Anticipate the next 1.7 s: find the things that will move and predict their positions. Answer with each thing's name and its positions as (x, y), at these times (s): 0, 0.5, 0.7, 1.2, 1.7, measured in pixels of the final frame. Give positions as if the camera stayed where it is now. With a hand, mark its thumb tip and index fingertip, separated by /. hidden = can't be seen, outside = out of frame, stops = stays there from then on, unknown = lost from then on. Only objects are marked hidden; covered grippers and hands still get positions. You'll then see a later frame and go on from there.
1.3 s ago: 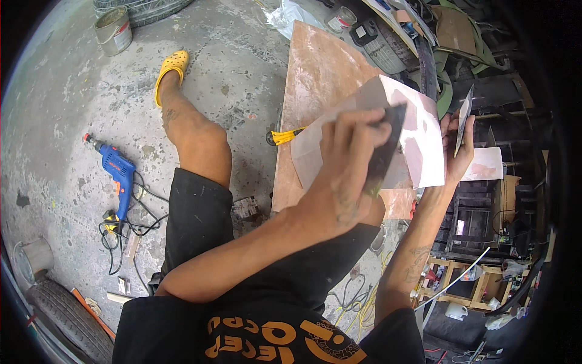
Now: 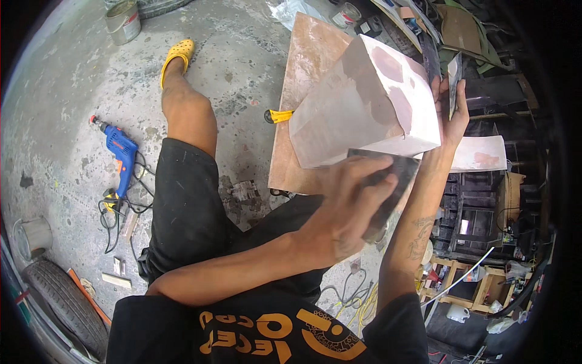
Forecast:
dark metal putty scraper: (387, 187) (334, 176) (344, 229) (319, 193) (330, 127)
shiny silver putty scraper: (454, 82) (400, 184) (383, 193) (374, 198) (465, 135)
left hand: (370, 211)/(392, 178) (321, 200)/(338, 154) (327, 237)/(360, 230) (299, 205)/(334, 192) (312, 143)/(346, 108)
right hand: (458, 83)/(451, 79) (422, 193)/(415, 167) (393, 203)/(390, 181) (386, 200)/(379, 184) (474, 143)/(473, 130)

